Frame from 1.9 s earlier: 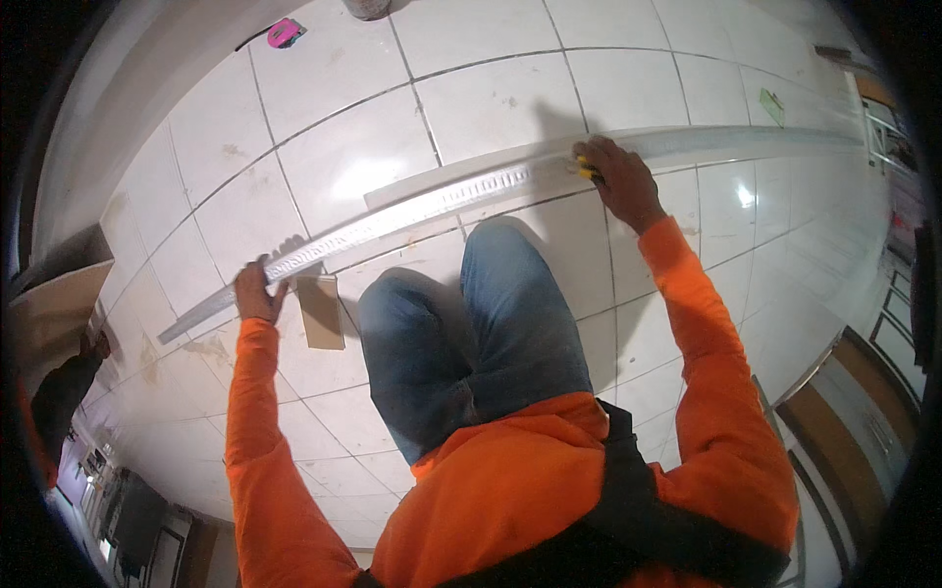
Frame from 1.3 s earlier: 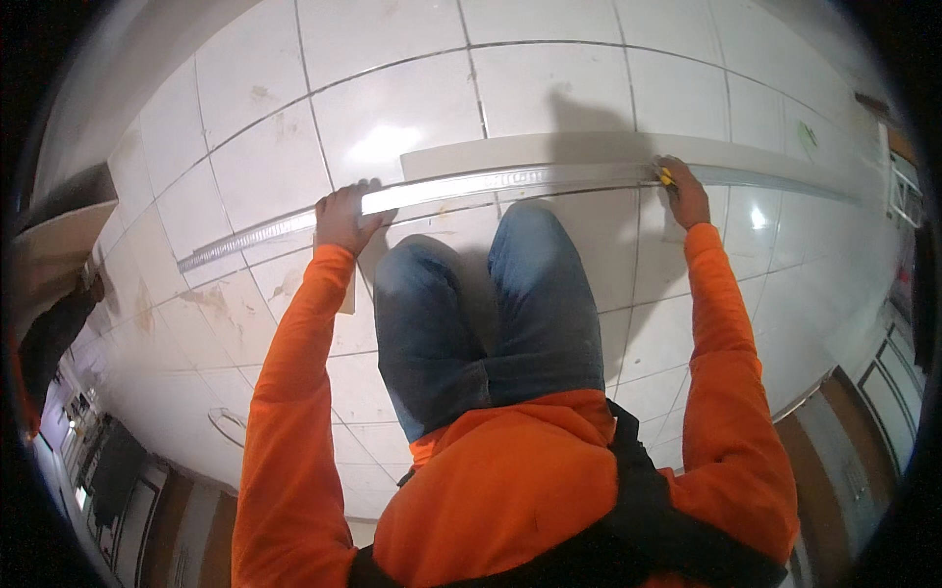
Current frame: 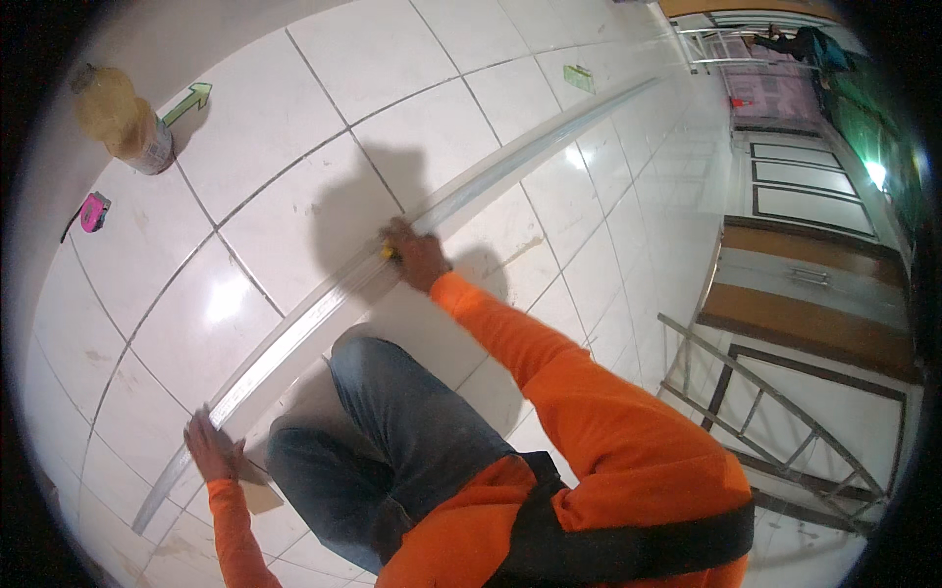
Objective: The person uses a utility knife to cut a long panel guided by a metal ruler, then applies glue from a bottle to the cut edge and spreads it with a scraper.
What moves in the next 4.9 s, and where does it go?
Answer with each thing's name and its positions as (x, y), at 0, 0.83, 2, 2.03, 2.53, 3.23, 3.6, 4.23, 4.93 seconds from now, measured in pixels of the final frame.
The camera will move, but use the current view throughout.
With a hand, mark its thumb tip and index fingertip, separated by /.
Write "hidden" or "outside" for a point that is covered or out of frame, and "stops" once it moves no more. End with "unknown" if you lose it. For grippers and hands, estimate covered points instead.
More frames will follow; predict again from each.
long metal ruler: (361, 275) (352, 288) (297, 322) (300, 320) (342, 275) stops
yellow and black utility knife: (390, 253) (386, 265) (408, 235) (411, 232) (379, 254) (380, 261) stops
left hand: (236, 446)/(201, 410) (222, 486)/(188, 453) (196, 469)/(154, 462) (196, 471)/(156, 461) (162, 461)/(150, 444) (153, 456)/(152, 448) (157, 460)/(150, 450) (168, 467)/(149, 449) (166, 468)/(147, 452)
right hand: (398, 258)/(386, 230) (392, 269)/(378, 252) (405, 239)/(400, 218) (406, 239)/(402, 217) (382, 257)/(374, 234) (389, 266)/(375, 241) stops

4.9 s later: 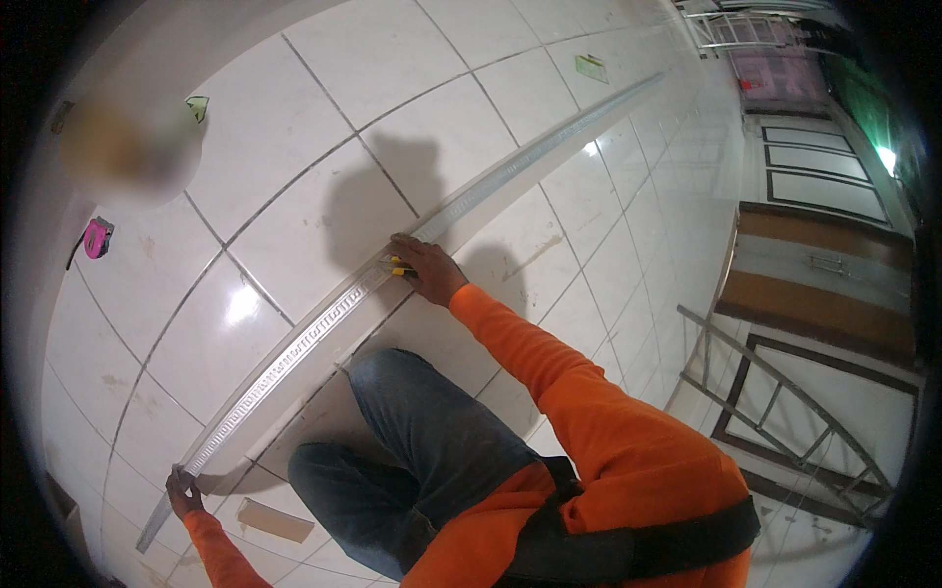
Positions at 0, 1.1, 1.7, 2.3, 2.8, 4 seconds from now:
yellow and black utility knife: (400, 269) (406, 264) (405, 259) (404, 261) (403, 263) (420, 254)
right hand: (400, 276)/(393, 248) (411, 270)/(397, 244) (407, 264)/(396, 241) (403, 264)/(397, 239) (405, 267)/(397, 241) (412, 259)/(406, 239)

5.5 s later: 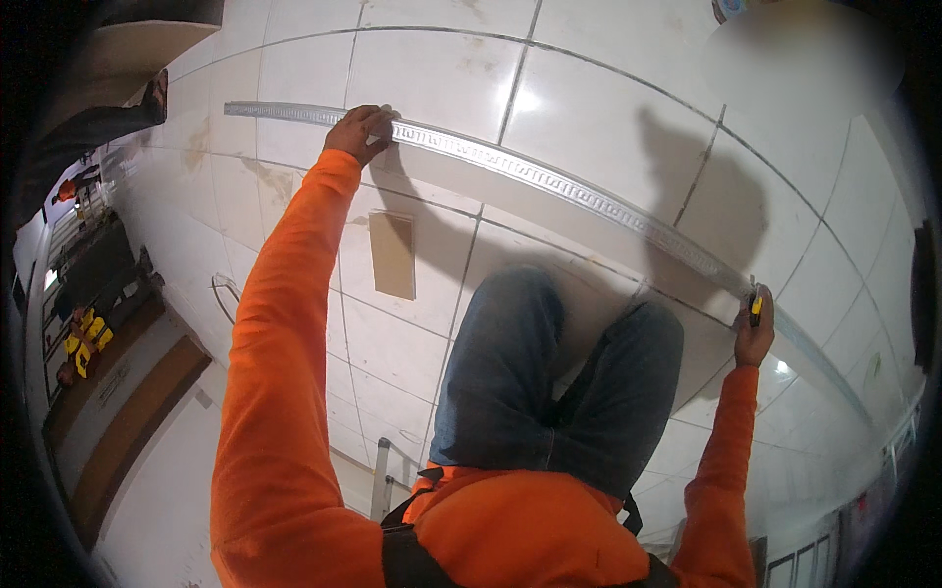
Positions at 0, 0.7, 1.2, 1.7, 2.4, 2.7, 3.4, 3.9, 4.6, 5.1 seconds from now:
long metal ruler: (624, 216) (625, 218) (644, 228) (677, 250) (697, 261) (699, 261) (697, 262) (705, 270) (711, 277) (627, 226)
yellow and black utility knife: (755, 306) (755, 308) (753, 307) (746, 304) (740, 298) (739, 298) (739, 298) (786, 330) (799, 340) (814, 364)
left hand: (384, 142)/(394, 114) (385, 143)/(388, 112) (375, 146)/(387, 116) (363, 136)/(374, 114) (355, 127)/(362, 108) (352, 109)/(366, 107) (358, 125)/(366, 107) (354, 120)/(362, 111) (341, 118)/(350, 115) (397, 146)/(404, 117)
right hand: (749, 304)/(763, 288) (748, 306)/(762, 288) (748, 307)/(762, 288) (739, 305)/(756, 285) (735, 306)/(752, 285) (736, 304)/(753, 286) (736, 305)/(753, 287) (780, 338)/(795, 320) (795, 343)/(806, 331) (808, 371)/(820, 354)

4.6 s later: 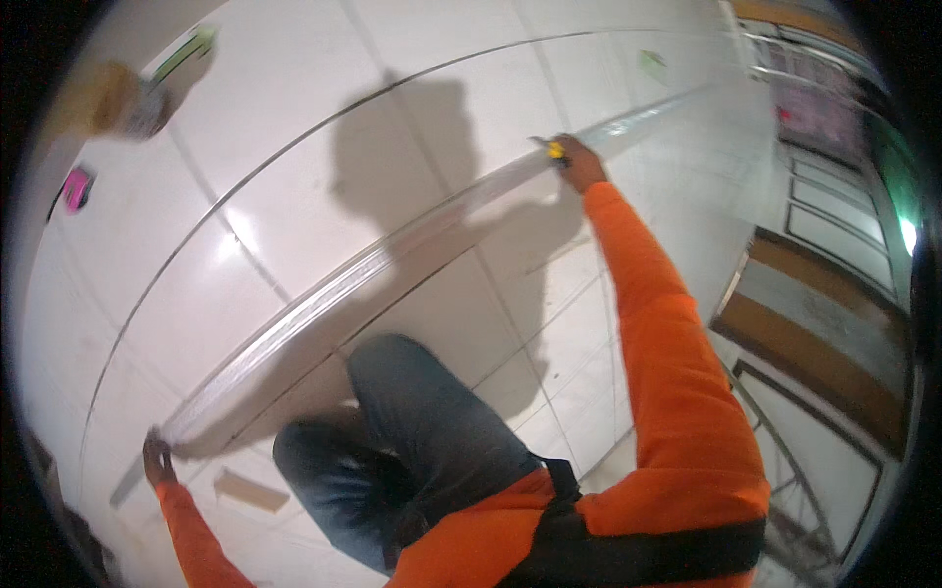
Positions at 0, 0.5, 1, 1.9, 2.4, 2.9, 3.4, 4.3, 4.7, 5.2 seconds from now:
long metal ruler: (397, 247) (306, 308) (320, 288) (281, 322) (290, 312) (297, 302) (308, 307) (303, 308) (300, 316) (294, 310)
yellow and black utility knife: (555, 151) (599, 140) (510, 167) (483, 172) (484, 164) (490, 164) (495, 164) (476, 178) (465, 182) (252, 277)
left hand: (148, 449)/(150, 438) (179, 432)/(161, 414) (186, 444)/(158, 452) (199, 406)/(170, 438) (202, 399)/(171, 437) (202, 393)/(172, 431) (204, 401)/(176, 440) (162, 423)/(176, 419) (174, 422)/(162, 444) (197, 405)/(168, 437)
right hand: (555, 158)/(552, 137) (602, 150)/(595, 127) (495, 184)/(492, 162) (461, 195)/(477, 186) (471, 172)/(471, 179) (469, 175)/(473, 175) (486, 176)/(487, 175) (468, 188)/(473, 183) (452, 202)/(462, 194) (229, 262)/(231, 272)

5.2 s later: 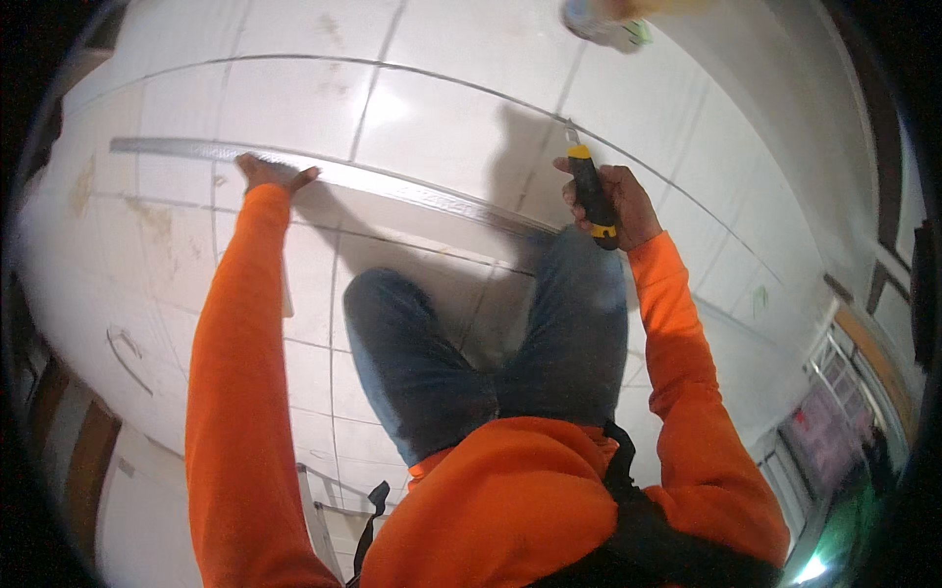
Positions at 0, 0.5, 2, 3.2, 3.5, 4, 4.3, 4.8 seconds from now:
long metal ruler: (468, 207) (392, 181) (412, 187) (457, 196) (403, 186) (435, 191) (441, 196) (445, 199)
yellow and black utility knife: (589, 188) (375, 170) (304, 149) (442, 150) (273, 140) (398, 169) (357, 143) (344, 156)
right hand: (599, 171)/(568, 166) (378, 166)/(371, 156) (333, 157)/(321, 145) (460, 164)/(453, 141) (289, 144)/(276, 132) (422, 181)/(396, 160) (380, 150)/(358, 134) (369, 166)/(341, 149)

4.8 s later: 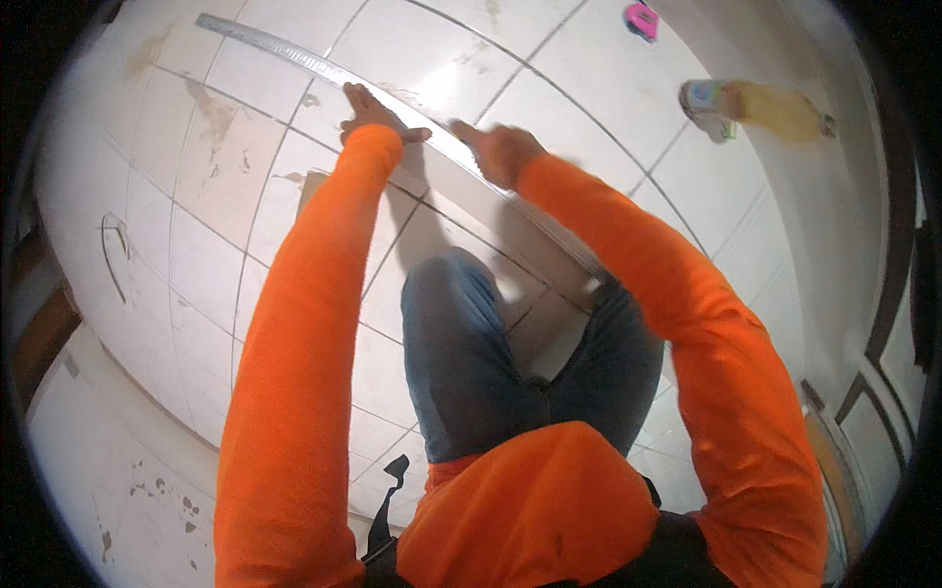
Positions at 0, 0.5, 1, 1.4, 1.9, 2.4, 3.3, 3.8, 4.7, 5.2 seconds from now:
long metal ruler: (528, 210) (546, 221) (528, 217) (539, 215) (539, 214) (537, 214) (528, 222) (543, 228) (614, 288) (618, 279)
yellow and black utility knife: (458, 132) (575, 217) (505, 173) (572, 228) (541, 200) (482, 143) (461, 137) (676, 249) (652, 294) (667, 360)
left hand: (429, 134)/(356, 86) (417, 131)/(349, 87) (416, 129)/(347, 86) (417, 129)/(349, 86) (415, 128)/(348, 84) (419, 131)/(348, 88) (416, 128)/(346, 86) (404, 130)/(365, 94) (543, 226)/(501, 186) (526, 195)/(492, 162)
right hand: (480, 152)/(456, 124) (585, 235)/(576, 205) (529, 201)/(509, 173) (593, 247)/(577, 220) (559, 218)/(538, 189) (507, 165)/(485, 136) (485, 163)/(461, 133) (676, 272)/(685, 248) (639, 311)/(649, 305) (658, 365)/(666, 361)

